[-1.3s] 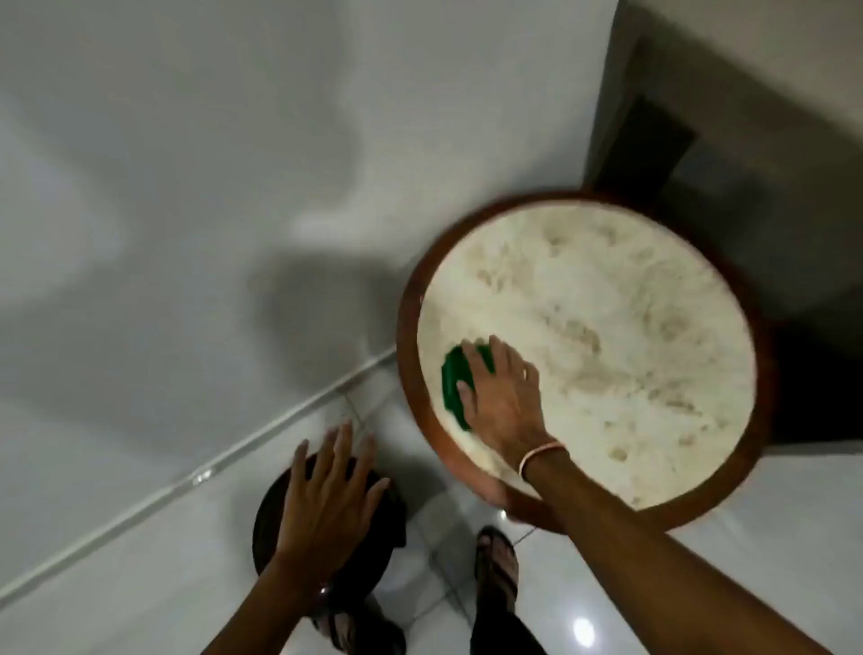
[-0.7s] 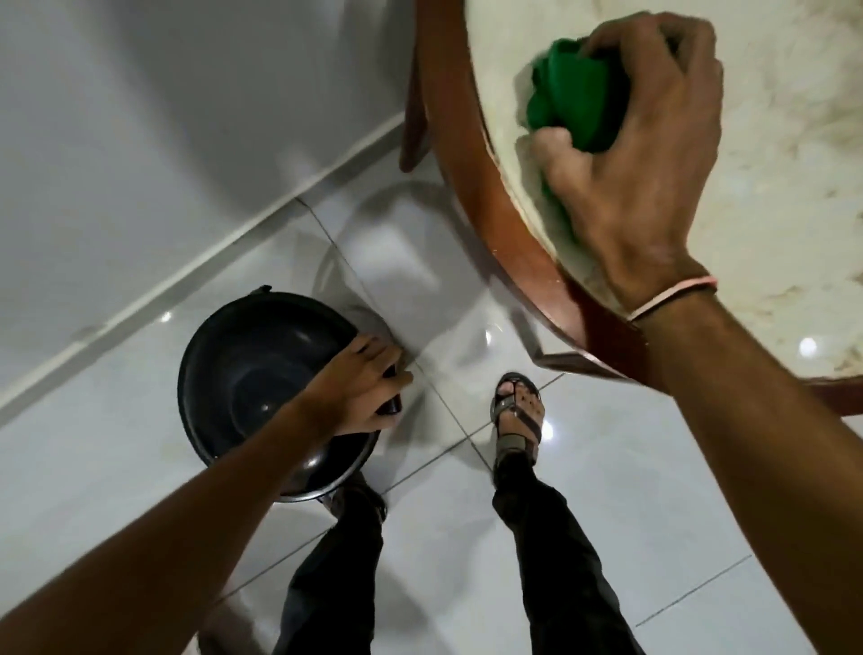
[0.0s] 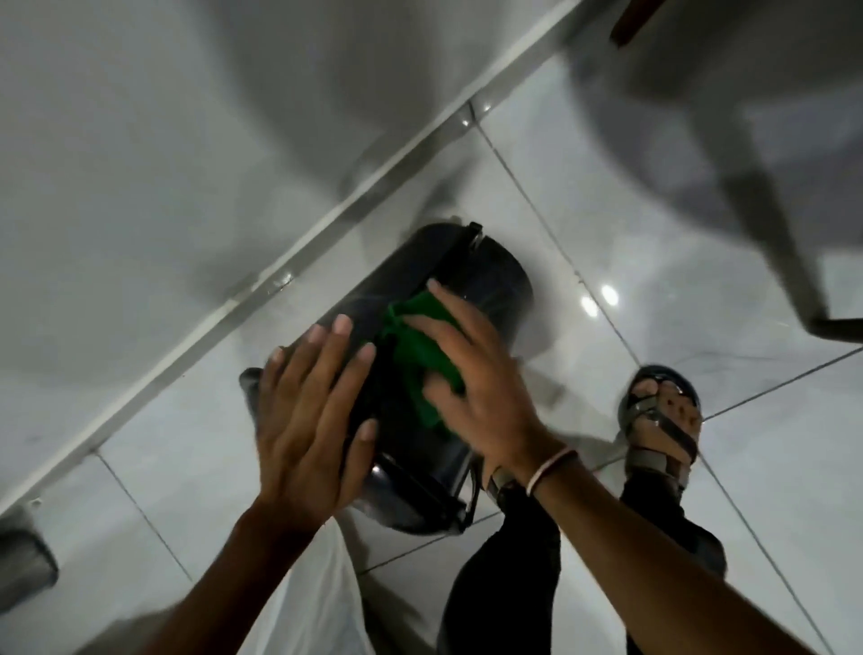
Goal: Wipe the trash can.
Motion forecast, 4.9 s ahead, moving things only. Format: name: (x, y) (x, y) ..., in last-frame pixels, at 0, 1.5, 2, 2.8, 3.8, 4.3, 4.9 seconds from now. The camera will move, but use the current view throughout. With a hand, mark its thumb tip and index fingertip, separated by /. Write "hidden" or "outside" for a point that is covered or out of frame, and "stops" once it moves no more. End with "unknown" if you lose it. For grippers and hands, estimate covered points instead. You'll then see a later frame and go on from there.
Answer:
green rag: (425, 354) hidden hidden (435, 363) (437, 433) (472, 352) (406, 473)
black trash can: (402, 371) hidden hidden (382, 360) (417, 416) (416, 414) (432, 446)

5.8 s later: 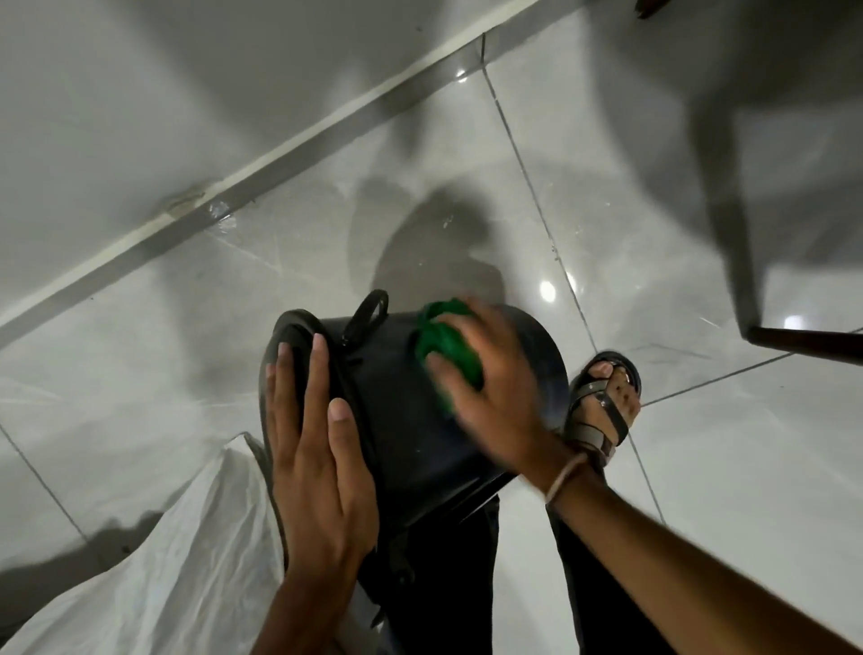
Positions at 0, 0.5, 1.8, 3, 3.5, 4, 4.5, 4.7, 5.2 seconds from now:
green rag: (449, 348) (456, 323) (508, 349) (533, 460) (592, 439) (473, 437) (491, 409) (575, 469) (465, 427)
black trash can: (411, 419) (438, 424) (451, 432) (500, 477) (498, 475) (488, 477) (488, 485) (478, 476) (475, 504)
left hand: (325, 405)/(310, 340) (351, 420)/(335, 348) (419, 405)/(432, 351) (433, 433)/(405, 367) (434, 434)/(410, 367) (413, 446)/(396, 378) (426, 445)/(404, 374) (413, 459)/(397, 387) (437, 471)/(417, 425)
right hand: (420, 355)/(432, 317) (452, 319)/(450, 303) (498, 353)/(501, 314) (534, 499)/(513, 463) (607, 398)/(584, 377) (459, 439)/(468, 392) (475, 423)/(470, 374) (567, 490)/(561, 438) (457, 460)/(442, 395)

